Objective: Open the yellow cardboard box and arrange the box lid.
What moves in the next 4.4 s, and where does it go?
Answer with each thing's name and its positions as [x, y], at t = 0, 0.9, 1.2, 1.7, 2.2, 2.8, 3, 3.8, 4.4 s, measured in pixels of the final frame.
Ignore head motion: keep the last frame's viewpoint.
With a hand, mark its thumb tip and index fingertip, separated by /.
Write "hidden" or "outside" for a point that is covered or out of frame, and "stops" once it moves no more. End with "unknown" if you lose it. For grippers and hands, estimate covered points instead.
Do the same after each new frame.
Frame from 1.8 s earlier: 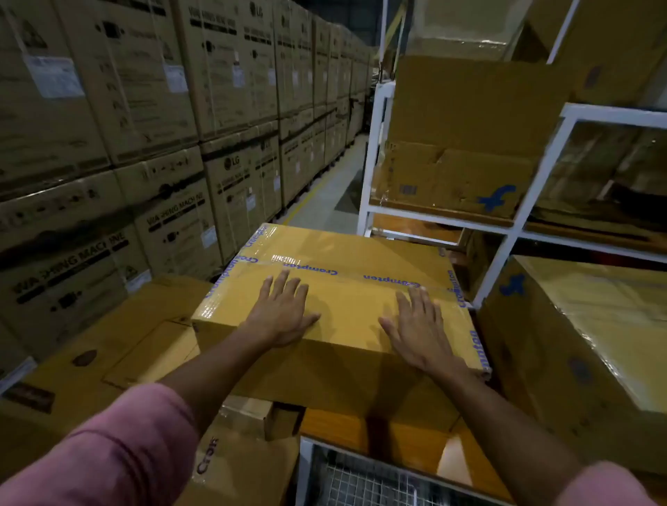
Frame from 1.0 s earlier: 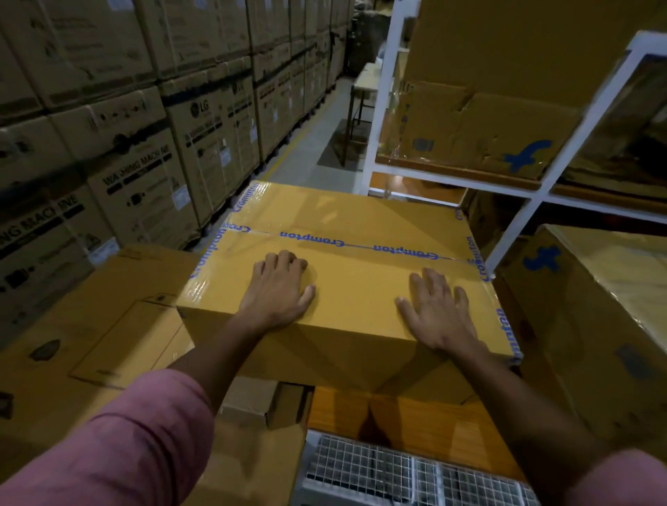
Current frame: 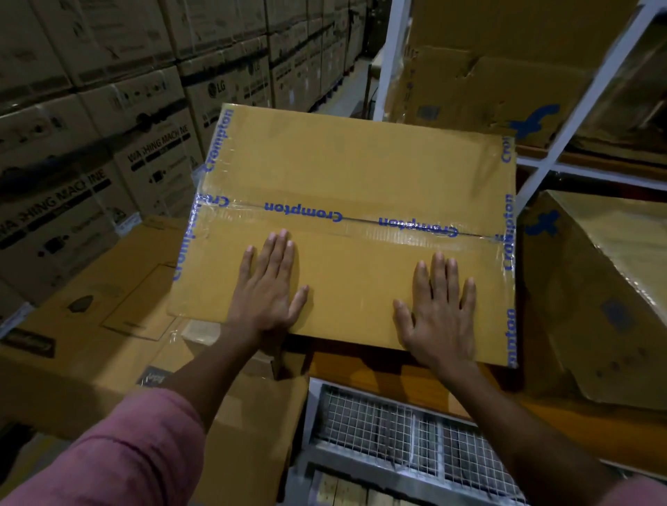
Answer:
yellow Crompton cardboard box: [349, 232] [356, 245] [356, 231] [358, 207] [358, 210] [358, 241] [354, 243] [355, 241] [356, 277]
left hand: [303, 286]/[285, 242] [296, 320]/[276, 274] [301, 306]/[280, 265] [313, 285]/[291, 250] [305, 295]/[294, 253] [313, 226]/[293, 188] [308, 182]/[289, 168] [301, 186]/[285, 171] [280, 292]/[254, 230]
right hand: [402, 301]/[428, 264] [403, 336]/[430, 299] [401, 319]/[426, 285] [390, 296]/[415, 266] [400, 310]/[414, 278] [404, 264]/[419, 244] [417, 194]/[427, 179] [447, 202]/[454, 180] [438, 321]/[461, 285]

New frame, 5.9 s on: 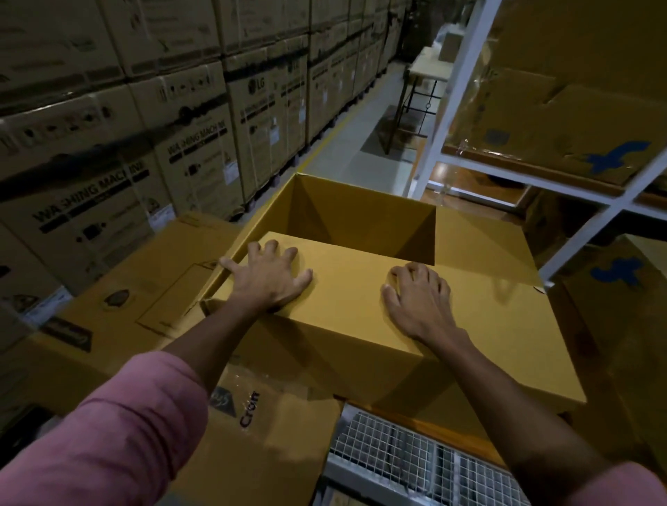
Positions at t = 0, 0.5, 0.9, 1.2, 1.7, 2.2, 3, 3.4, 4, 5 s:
yellow Crompton cardboard box: [375, 303] [371, 303] [384, 302] [375, 296] [360, 298] [347, 286] [332, 295] [322, 294] [322, 291] [335, 277]
left hand: [313, 270]/[295, 248] [318, 261]/[300, 239] [396, 180]/[364, 212] [378, 285]/[356, 288] [375, 367]/[361, 345] [346, 358]/[338, 346] [408, 307]/[407, 271] [430, 347]/[416, 331] [399, 364]/[409, 339] [431, 368]/[420, 348]
right hand: [386, 286]/[393, 271] [393, 247]/[403, 254] [452, 217]/[456, 229] [447, 334]/[432, 317] [410, 375]/[404, 352] [377, 377]/[367, 345] [399, 411]/[391, 360] [466, 336]/[496, 294] [476, 353]/[491, 343] [484, 389]/[502, 376]

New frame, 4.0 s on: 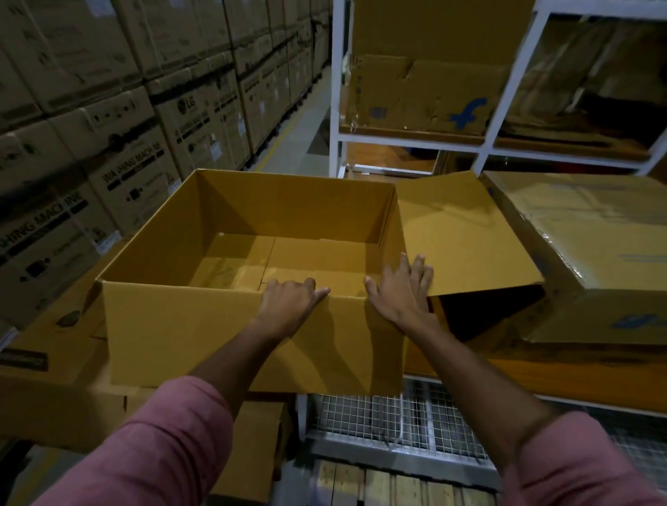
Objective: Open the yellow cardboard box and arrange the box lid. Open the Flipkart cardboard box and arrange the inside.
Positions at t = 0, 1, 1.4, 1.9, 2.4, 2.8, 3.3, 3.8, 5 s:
yellow Crompton cardboard box: [269, 276] [277, 261] [294, 261] stops
Flipkart cardboard box: [589, 250] [589, 250] [589, 250] [589, 250] [589, 250] [589, 250] [589, 250] [663, 253] outside
left hand: [312, 301]/[319, 281] [336, 298]/[328, 286] [355, 300]/[347, 288] [355, 298]/[345, 290] [365, 297]/[346, 288] [408, 268]/[394, 236] [508, 228]/[486, 198] [594, 215]/[548, 202] [585, 162]/[562, 121]
right hand: [368, 278]/[386, 272] [376, 303]/[396, 294] [394, 307]/[416, 294] [394, 305]/[416, 292] [395, 304]/[414, 290] [411, 272]/[424, 242] [520, 205]/[528, 189] [634, 219]/[631, 214] outside

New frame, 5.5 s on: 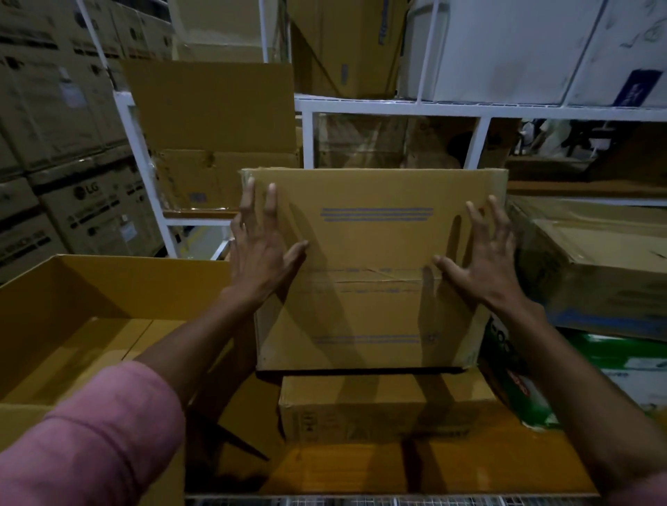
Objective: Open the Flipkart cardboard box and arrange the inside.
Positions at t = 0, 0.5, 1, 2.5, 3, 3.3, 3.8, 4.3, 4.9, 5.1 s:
Flipkart cardboard box: [370, 269] [373, 275] [377, 248] [369, 337] [368, 332] [366, 338] [359, 369] [350, 363] [350, 351] [355, 347]
left hand: [306, 243]/[269, 185] [312, 242]/[283, 173] [296, 270]/[271, 259] [299, 327]/[278, 305] [300, 321]/[282, 305] [320, 259]/[301, 243] [325, 300]/[317, 316] [329, 391]/[318, 369] [306, 382]/[304, 368] [306, 382]/[302, 370]
right hand: [435, 259]/[472, 202] [441, 242]/[471, 173] [449, 278]/[485, 261] [348, 330]/[339, 312] [331, 302]/[341, 287] [348, 227]/[352, 228] [354, 312]/[344, 311] [337, 389]/[338, 364] [367, 345]/[396, 317] [407, 328]/[443, 306]

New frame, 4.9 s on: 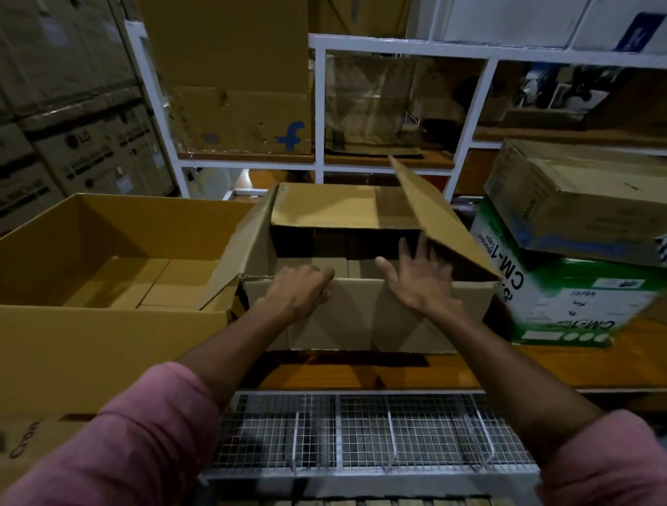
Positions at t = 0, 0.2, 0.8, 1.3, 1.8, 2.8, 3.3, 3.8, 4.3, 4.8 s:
Flipkart cardboard box: [365, 266] [368, 265] [367, 277] [367, 280] [362, 259] [366, 269] [364, 271] [366, 268] [368, 266] [336, 210]
left hand: [329, 288]/[326, 278] [329, 289]/[325, 281] [343, 274]/[326, 278] [346, 251]/[336, 243] [355, 209]/[342, 183] [342, 245]/[327, 227] [312, 310]/[286, 270] [312, 323]/[285, 279] [310, 317]/[282, 278] [259, 280]/[229, 245]
right hand: [381, 258]/[404, 239] [414, 247]/[445, 232] [406, 257]/[416, 247] [368, 254]/[371, 227] [367, 196]/[371, 169] [381, 234]/[385, 237] [422, 306]/[436, 286] [430, 308]/[458, 281] [438, 314]/[461, 286] [428, 294]/[458, 271]

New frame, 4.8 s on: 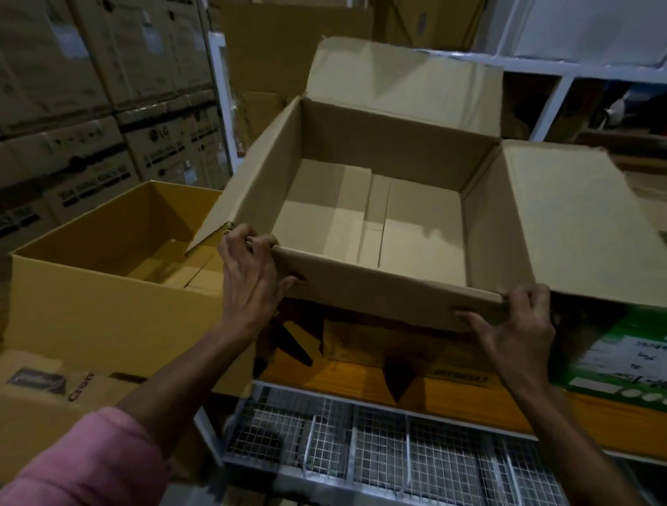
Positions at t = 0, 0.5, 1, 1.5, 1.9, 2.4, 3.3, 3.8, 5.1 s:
Flipkart cardboard box: [375, 219] [182, 201] [155, 203] [163, 216] [159, 220] [162, 246] [153, 239] [167, 240] [217, 257]
left hand: [292, 277]/[269, 241] [91, 252]/[33, 200] [79, 225]/[37, 175] [93, 225]/[65, 179] [87, 186]/[73, 173] [95, 216]/[68, 228] [100, 212]/[94, 220] [139, 217]/[137, 221] [223, 207]/[225, 184]
right hand: [461, 316]/[497, 297] [259, 269]/[297, 240] [210, 236]/[244, 212] [213, 232]/[245, 204] [211, 204]/[240, 199] [203, 246]/[226, 244] [217, 255]/[222, 262] [225, 253]/[229, 257] [248, 199]/[253, 178]

